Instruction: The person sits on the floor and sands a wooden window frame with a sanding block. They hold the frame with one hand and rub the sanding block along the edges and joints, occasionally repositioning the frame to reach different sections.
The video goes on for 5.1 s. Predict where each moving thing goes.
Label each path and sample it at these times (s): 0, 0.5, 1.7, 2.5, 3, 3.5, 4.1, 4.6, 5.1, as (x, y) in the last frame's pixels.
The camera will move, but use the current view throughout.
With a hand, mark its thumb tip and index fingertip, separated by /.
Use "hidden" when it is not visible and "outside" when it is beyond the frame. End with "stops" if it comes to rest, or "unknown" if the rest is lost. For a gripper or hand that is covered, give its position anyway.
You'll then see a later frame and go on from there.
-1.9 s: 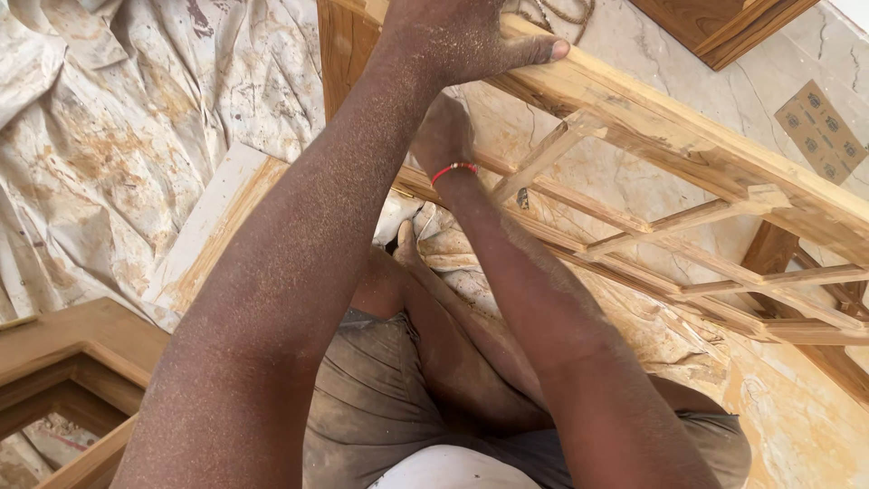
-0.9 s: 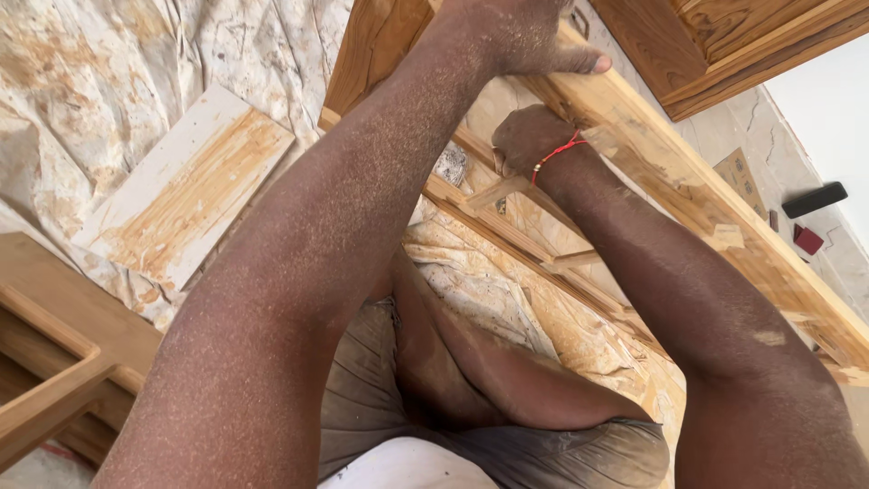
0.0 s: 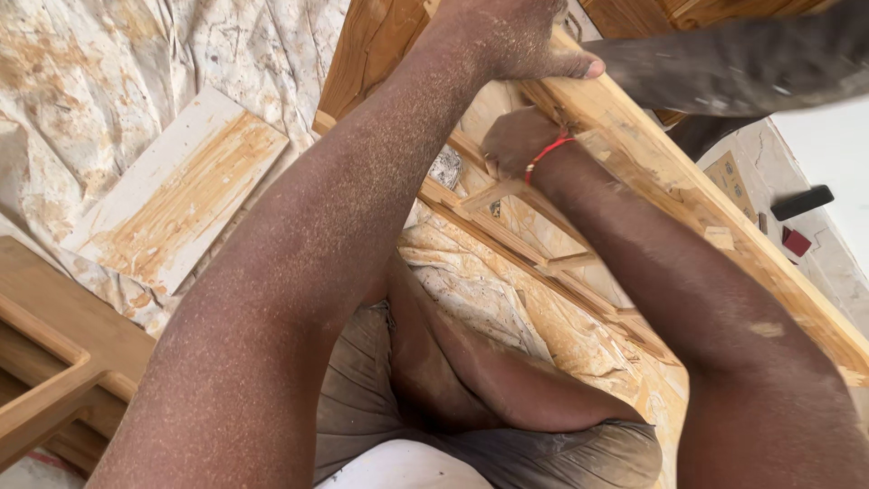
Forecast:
wooden lattice window frame with putty patches: (607, 251) (605, 244) (611, 245) (625, 244) (636, 250) (646, 255) (643, 255) (631, 254) (627, 264)
left hand: (595, 74)/(549, 23) (597, 55)/(553, 27) (611, 52)/(569, 30) (610, 65)/(561, 38) unknown
right hand: (497, 161)/(504, 157) (513, 162)/(521, 158) (510, 150)/(515, 152) (480, 143)/(489, 138) (428, 85)/(434, 85) (428, 74)/(431, 74) (449, 57)/(436, 76) (463, 81)/(451, 67) (470, 53)/(468, 46)

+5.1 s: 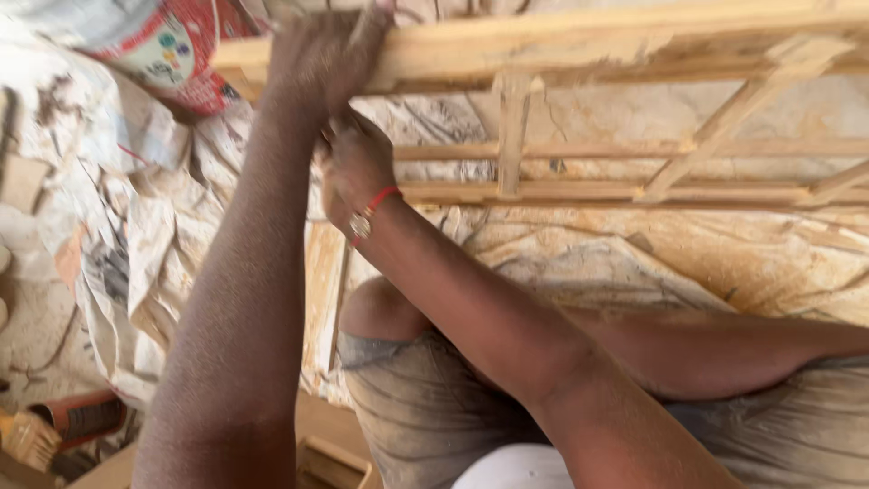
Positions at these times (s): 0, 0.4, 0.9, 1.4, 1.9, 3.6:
wooden lattice window frame with putty patches: (690, 149) (695, 142) (709, 141) (704, 132) (691, 136) (587, 168)
left hand: outside/(370, 15) outside/(371, 28) outside/(373, 31) outside/(368, 32) outside/(375, 21) outside
right hand: (330, 92)/(320, 91) (330, 97)/(316, 92) (337, 90)/(321, 87) (454, 80)/(438, 79) (459, 78)/(452, 75) (476, 107)/(503, 118)

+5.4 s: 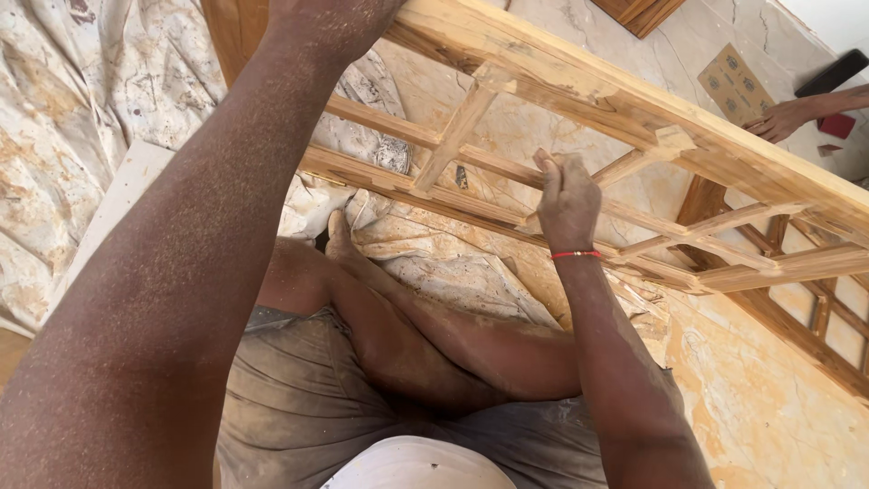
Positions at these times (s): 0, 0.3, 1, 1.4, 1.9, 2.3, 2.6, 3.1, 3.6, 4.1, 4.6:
wooden lattice window frame with putty patches: hidden (581, 206) (553, 178) (560, 182) (595, 201) (596, 217) (569, 215) (537, 206) (553, 216) (554, 216) (562, 212)
small sanding block: (543, 159) (534, 167) (494, 151) (497, 151) (531, 147) (536, 170) (508, 173) (478, 173) (505, 180) (506, 189) (517, 185)
right hand: (547, 162)/(550, 168) (530, 171)/(528, 161) (492, 169)/(500, 135) (495, 166)/(502, 134) (532, 168)/(537, 130) (528, 191)/(536, 156) (502, 188)/(508, 158) (472, 188)/(472, 164) (490, 192)/(497, 163) (493, 199)/(501, 177) (509, 188)/(516, 175)

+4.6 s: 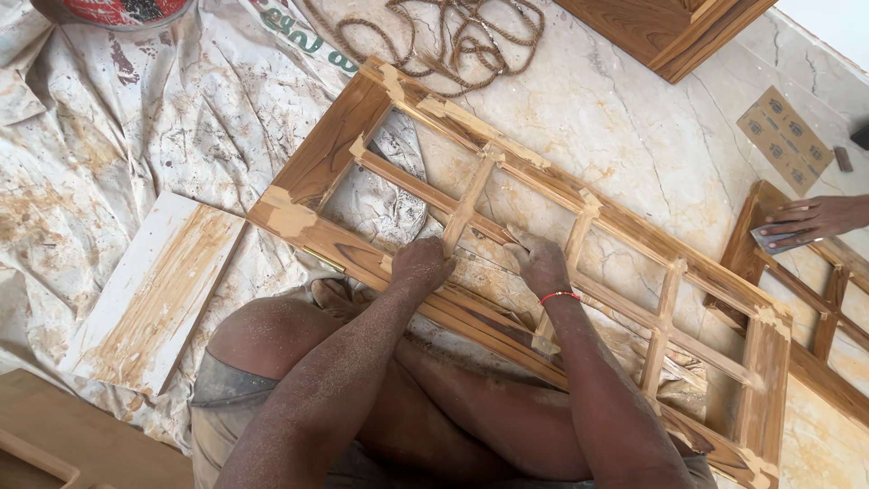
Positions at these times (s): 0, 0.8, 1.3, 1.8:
wooden lattice window frame with putty patches: (557, 269) (554, 256) (543, 232) (548, 241)
small sanding block: (516, 242) (492, 264) hidden hidden
left hand: (455, 263)/(434, 254) (487, 254)/(460, 239) (508, 221)/(499, 185) (508, 217)/(509, 178)
right hand: (509, 244)/(515, 232) (502, 267)/(498, 272) (558, 212)/(555, 222) (554, 221)/(546, 226)

